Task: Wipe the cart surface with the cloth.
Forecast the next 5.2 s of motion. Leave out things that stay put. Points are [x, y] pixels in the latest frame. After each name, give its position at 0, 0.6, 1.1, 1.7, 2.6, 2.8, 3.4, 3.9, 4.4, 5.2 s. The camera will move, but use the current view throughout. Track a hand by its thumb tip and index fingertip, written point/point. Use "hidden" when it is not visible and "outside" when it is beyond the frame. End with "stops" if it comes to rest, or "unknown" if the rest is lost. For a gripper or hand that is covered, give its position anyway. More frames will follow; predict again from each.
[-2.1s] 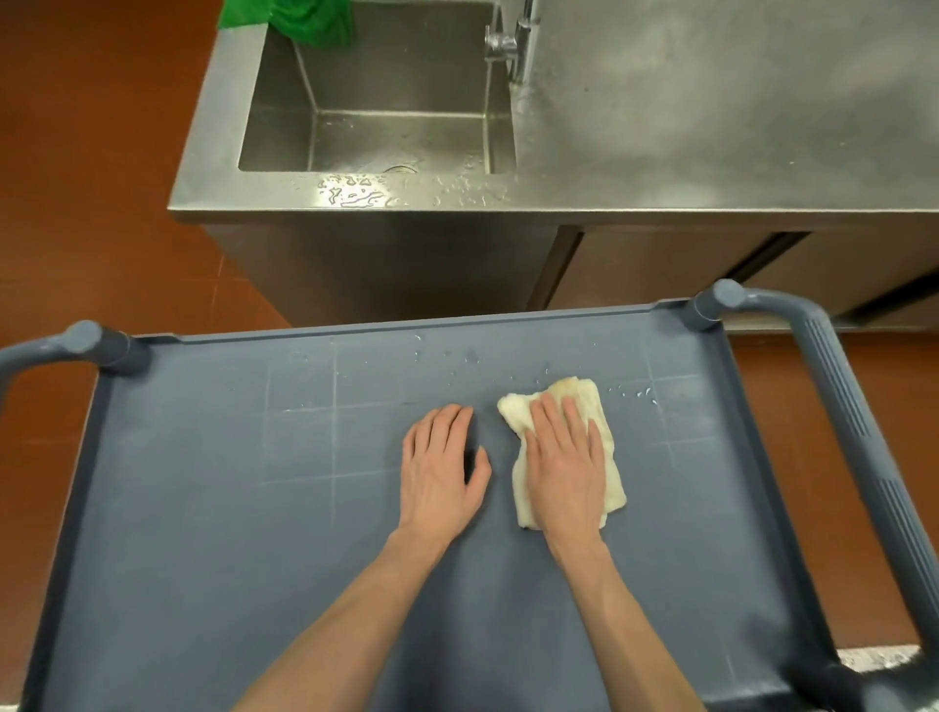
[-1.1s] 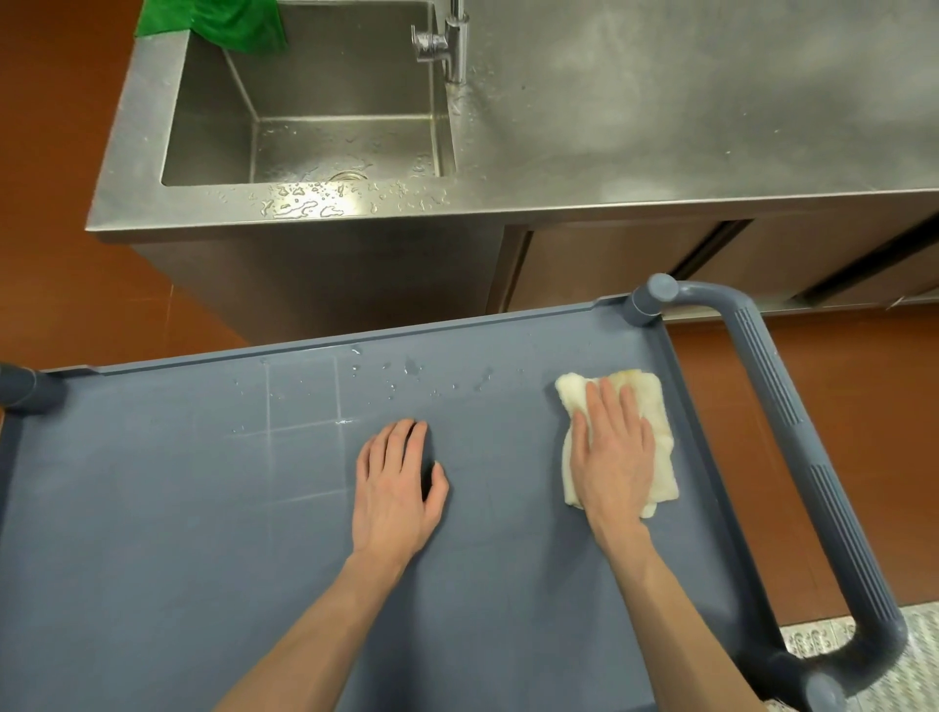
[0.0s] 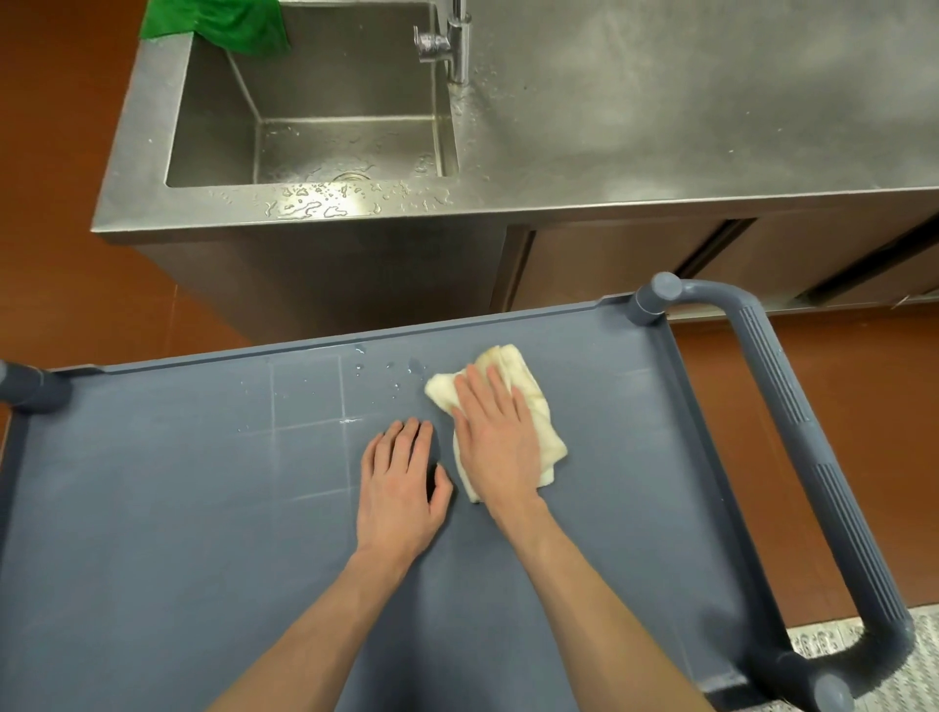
cream wiping cloth: [499, 421] [652, 419] [551, 403] [560, 421] [382, 443] [423, 437] [240, 465] [294, 454] [166, 458] [109, 498]
left hand: [432, 468]/[419, 429] [426, 469]/[420, 430] [430, 466]/[420, 428] [298, 489]/[294, 454] [246, 504]/[250, 463] [197, 519]/[202, 476] [163, 532]/[160, 488] [76, 548]/[70, 509] [70, 547]/[39, 506] [68, 558]/[30, 511]
right hand: [466, 413]/[467, 383] [625, 390]/[626, 381] [517, 392]/[518, 365] [537, 397]/[548, 376] [348, 432]/[362, 404] [399, 415]/[411, 394] [202, 464]/[216, 429] [259, 433]/[287, 405] [115, 457]/[129, 424] [66, 517]/[53, 482]

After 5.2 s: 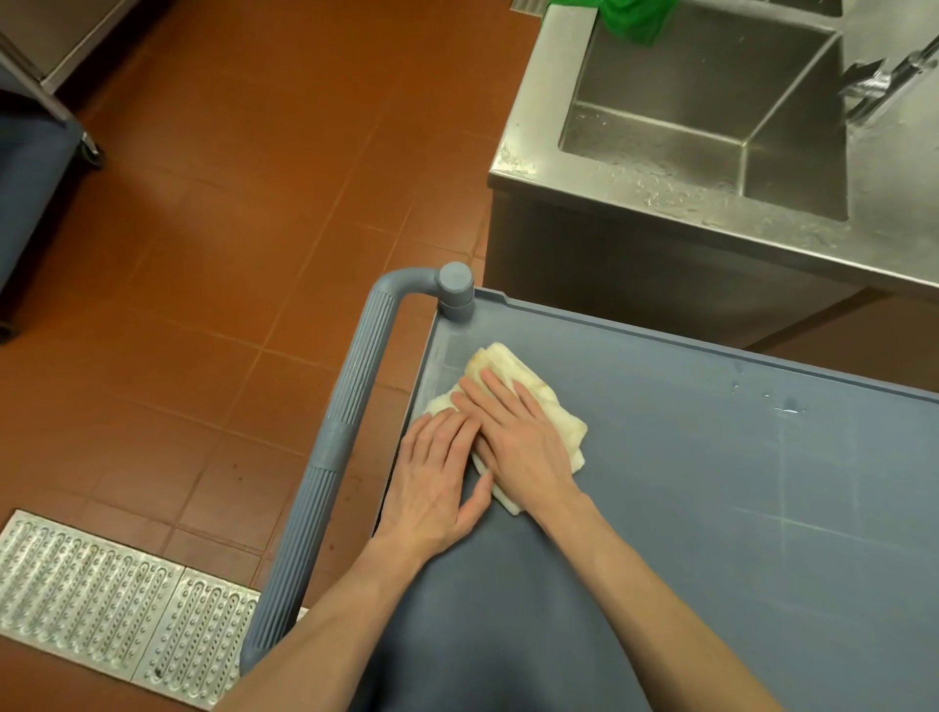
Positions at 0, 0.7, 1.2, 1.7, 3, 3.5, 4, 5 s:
cream wiping cloth: [509, 424] [574, 374] [521, 375] [756, 420] outside outside outside outside
left hand: [484, 466]/[469, 414] [476, 460]/[462, 422] [474, 464]/[462, 425] [481, 462]/[467, 423] [788, 451]/[779, 402] stops
right hand: [475, 427]/[462, 390] [546, 353]/[550, 331] [490, 368]/[484, 346] [732, 395]/[724, 376] outside [925, 450]/[926, 426] outside [917, 475]/[904, 448]

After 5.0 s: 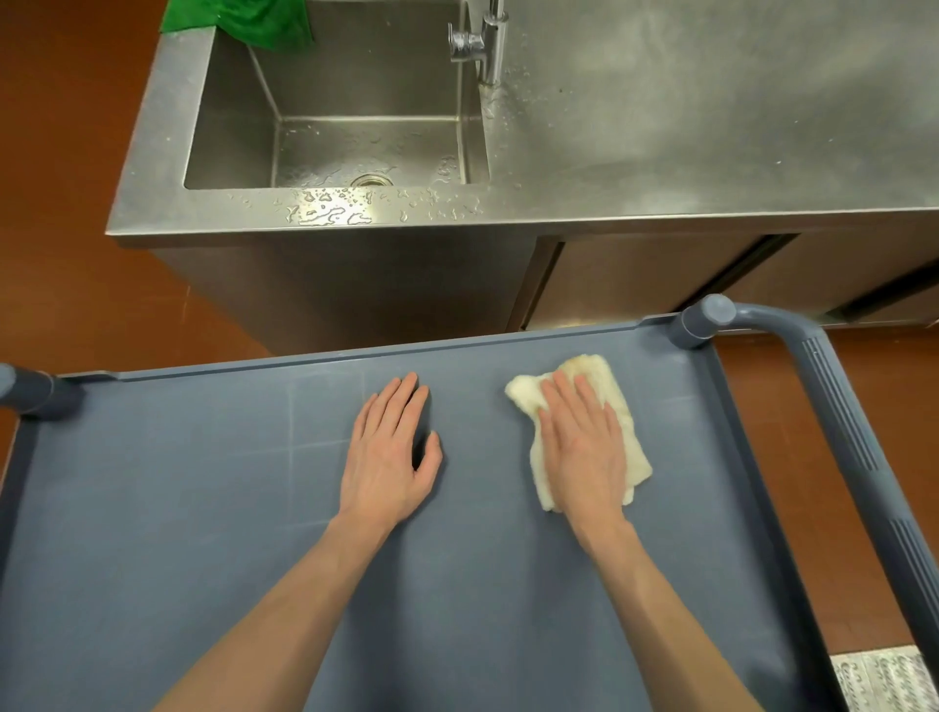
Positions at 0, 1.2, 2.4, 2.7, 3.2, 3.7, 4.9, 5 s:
cream wiping cloth: [581, 432] [411, 404] [355, 465] [267, 540] [196, 538] outside hidden hidden
left hand: [429, 433]/[420, 389] [307, 516]/[309, 469] [204, 526]/[210, 487] [177, 525]/[195, 482] [109, 512]/[115, 502] outside unknown
right hand: [550, 414]/[548, 389] [368, 388]/[369, 382] [315, 461]/[308, 451] [252, 507]/[217, 545] [197, 480]/[159, 499] outside unknown

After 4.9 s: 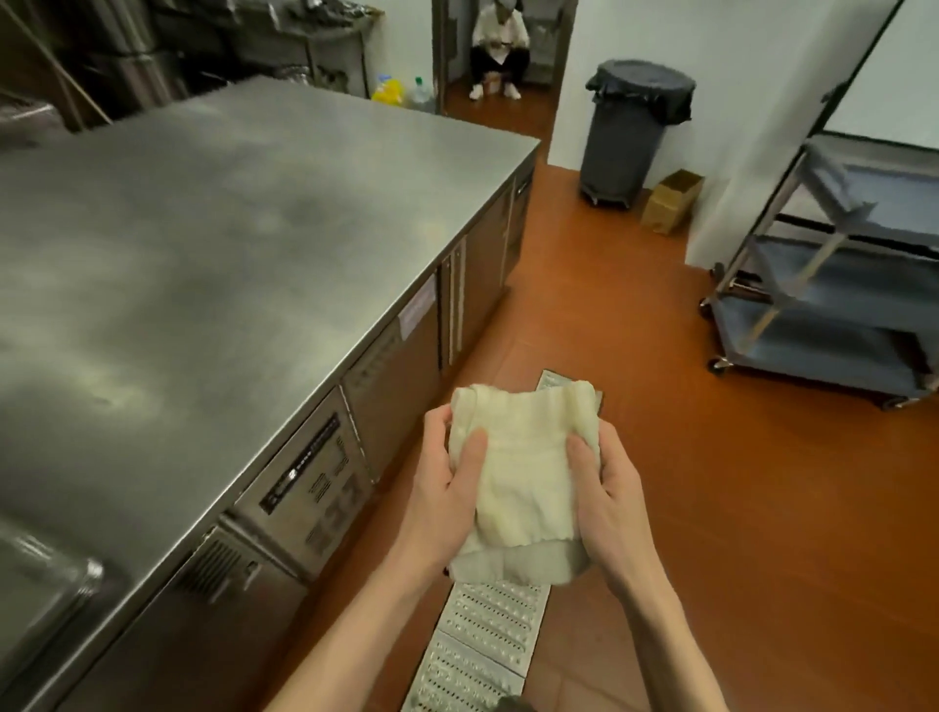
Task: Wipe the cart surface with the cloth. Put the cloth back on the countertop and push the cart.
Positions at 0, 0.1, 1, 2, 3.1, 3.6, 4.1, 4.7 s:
cream wiping cloth: [522, 479] [477, 448] [193, 326] [201, 385] [172, 351] [172, 351] hidden hidden
left hand: [481, 426]/[474, 408] [435, 403]/[430, 387] [158, 341]/[143, 332] [182, 403]/[142, 402] outside outside unknown
right hand: [574, 436]/[556, 434] [522, 404]/[504, 402] [215, 309]/[207, 307] [212, 362]/[211, 358] [40, 209]/outside outside unknown

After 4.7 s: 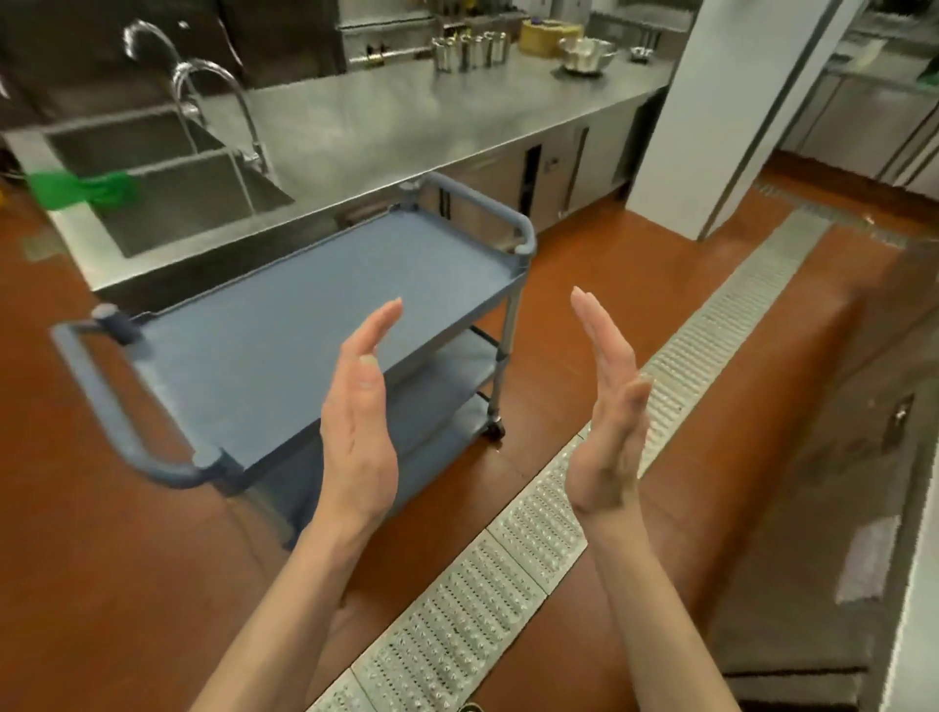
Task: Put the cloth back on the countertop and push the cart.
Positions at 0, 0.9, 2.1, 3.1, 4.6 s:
left hand: [364, 353]/[394, 311] outside outside [95, 330]/[106, 345] [273, 253]/[256, 267]
right hand: [641, 368]/[579, 308] outside outside [103, 381]/[156, 389] [310, 281]/[310, 311]

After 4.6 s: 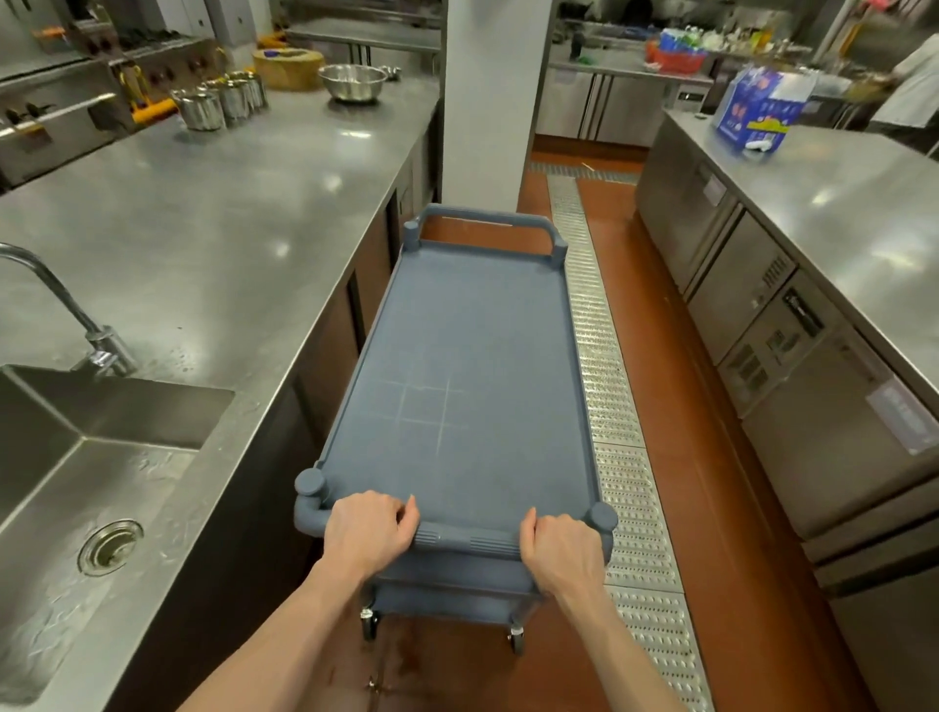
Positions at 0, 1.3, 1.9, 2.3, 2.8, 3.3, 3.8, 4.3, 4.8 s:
left hand: [412, 503]/[382, 539] [447, 275]/[432, 289] [450, 215]/[435, 232] [455, 191]/[441, 207] [458, 170]/[447, 183] [459, 151]/[449, 162] [456, 136]/[445, 147] [458, 127]/[449, 137] [454, 123]/[446, 131]
right hand: [531, 508]/[545, 543] [520, 284]/[530, 303] [508, 230]/[515, 244] [509, 211]/[515, 218] [505, 179]/[511, 193] [503, 163]/[509, 172] [497, 145]/[501, 153] [496, 135]/[501, 145] [494, 133]/[498, 139]

